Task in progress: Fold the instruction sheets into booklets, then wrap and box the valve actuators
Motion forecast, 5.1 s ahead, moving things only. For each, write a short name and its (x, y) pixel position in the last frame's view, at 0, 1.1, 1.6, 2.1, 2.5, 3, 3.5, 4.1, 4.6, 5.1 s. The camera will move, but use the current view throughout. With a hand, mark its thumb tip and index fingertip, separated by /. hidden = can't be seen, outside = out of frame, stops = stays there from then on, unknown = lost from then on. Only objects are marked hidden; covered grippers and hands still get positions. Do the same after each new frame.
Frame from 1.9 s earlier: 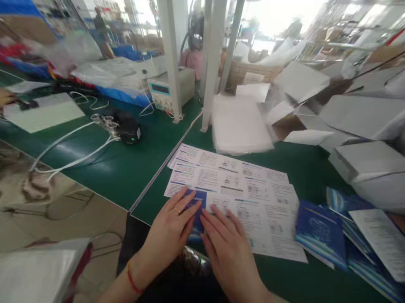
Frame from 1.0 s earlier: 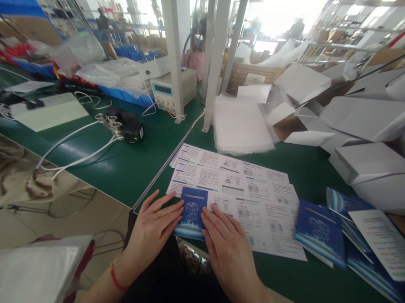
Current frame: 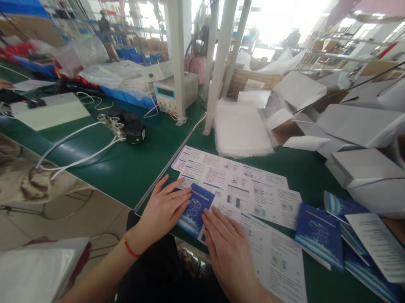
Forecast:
instruction sheet with blue cover: (244, 236) (247, 239) (245, 244) (233, 244) (224, 235) (222, 235) (204, 224) stops
left hand: (187, 200)/(195, 197) (165, 244)/(174, 245) (192, 247)/(202, 226) (198, 253)/(206, 225) (204, 252)/(206, 223) (190, 237)/(199, 219) (179, 215)/(185, 210) (176, 212)/(182, 211) stops

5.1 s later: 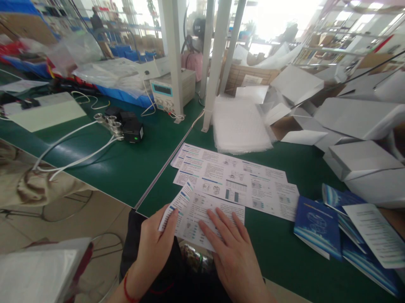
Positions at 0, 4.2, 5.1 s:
instruction sheet with blue cover: (202, 219) (237, 241) (230, 224)
left hand: (177, 210)/(183, 208) (222, 259)/(226, 229) (209, 226)/(219, 214)
right hand: (221, 241)/(200, 224) (259, 260)/(257, 250) (242, 239)/(241, 216)

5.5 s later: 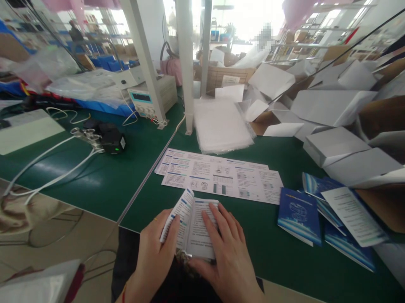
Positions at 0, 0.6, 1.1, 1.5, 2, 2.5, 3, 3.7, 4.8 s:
instruction sheet with blue cover: (195, 226) (194, 223) (194, 223) (194, 224) (197, 223) (207, 226) (208, 225) (208, 225) (206, 222)
left hand: (177, 216)/(184, 216) (173, 222)/(180, 227) (174, 223)/(179, 233) (174, 224)/(179, 234) (184, 227)/(186, 225) (189, 225)/(200, 222) (198, 222)/(207, 214) (202, 222)/(209, 212) (198, 229)/(211, 219)
right hand: (190, 250)/(203, 214) (196, 241)/(200, 215) (193, 242)/(199, 214) (194, 242)/(199, 214) (193, 241)/(198, 214) (194, 242)/(197, 214) (229, 240)/(218, 225) (223, 221)/(212, 206) (223, 227)/(213, 213)

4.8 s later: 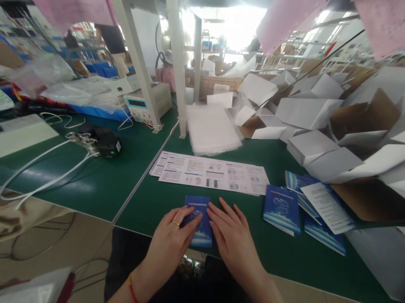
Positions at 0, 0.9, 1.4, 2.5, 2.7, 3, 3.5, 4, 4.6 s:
instruction sheet with blue cover: (199, 221) (311, 193) stops
instruction sheet with blue cover: (213, 175) (213, 174) (214, 173) (202, 205) (201, 212) (201, 216) (197, 218) (202, 221) (207, 214)
left hand: (190, 225)/(202, 215) (196, 201)/(201, 185) (200, 183)/(201, 173) (140, 199)/(138, 189) (126, 203)/(128, 203) (129, 234)/(130, 249) (130, 236)/(134, 248) (153, 237)/(153, 255) (157, 223)/(159, 210)
right hand: (213, 221)/(204, 210) (303, 222)/(318, 200) (258, 221)/(253, 208) (207, 224)/(198, 215) (210, 230)/(201, 221) (210, 230)/(204, 225) (175, 240)/(166, 231) (172, 236)/(166, 242) (186, 232)/(185, 243)

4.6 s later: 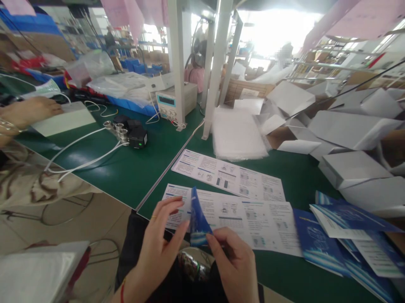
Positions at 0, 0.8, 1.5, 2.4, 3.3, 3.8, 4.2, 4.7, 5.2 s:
instruction sheet with blue cover: (235, 221) (245, 219) stops
left hand: (182, 219)/(186, 207) (212, 222)/(224, 214) (215, 221)/(224, 208) (216, 220)/(224, 207) (215, 221)/(223, 207) (215, 221)/(223, 206) (214, 223)/(221, 207) (198, 205)/(206, 196) (189, 234)/(204, 224)
right hand: (208, 234)/(206, 244) (232, 229)/(226, 212) stops

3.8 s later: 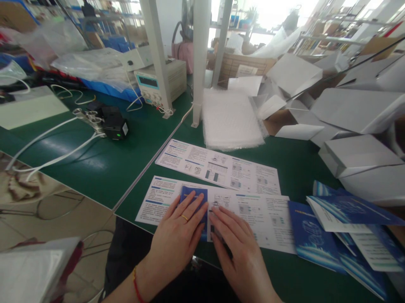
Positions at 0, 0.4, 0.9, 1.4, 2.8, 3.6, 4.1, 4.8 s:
instruction sheet with blue cover: (234, 217) (234, 217) (234, 218) (232, 217) (230, 218) (235, 220) (199, 220) (221, 232)
left hand: (200, 221)/(209, 204) (199, 223)/(208, 204) (181, 204)/(192, 193) (169, 238)/(186, 226) (155, 266)/(173, 264) (186, 219)/(176, 189) (148, 220)/(151, 205) (181, 224)/(190, 205)
right hand: (218, 231)/(209, 217) (213, 228)/(202, 214) (209, 227)/(200, 217) (209, 228)/(201, 216) (210, 228)/(200, 216) (209, 234)/(201, 218) (246, 261)/(234, 241) (269, 263)/(287, 255)

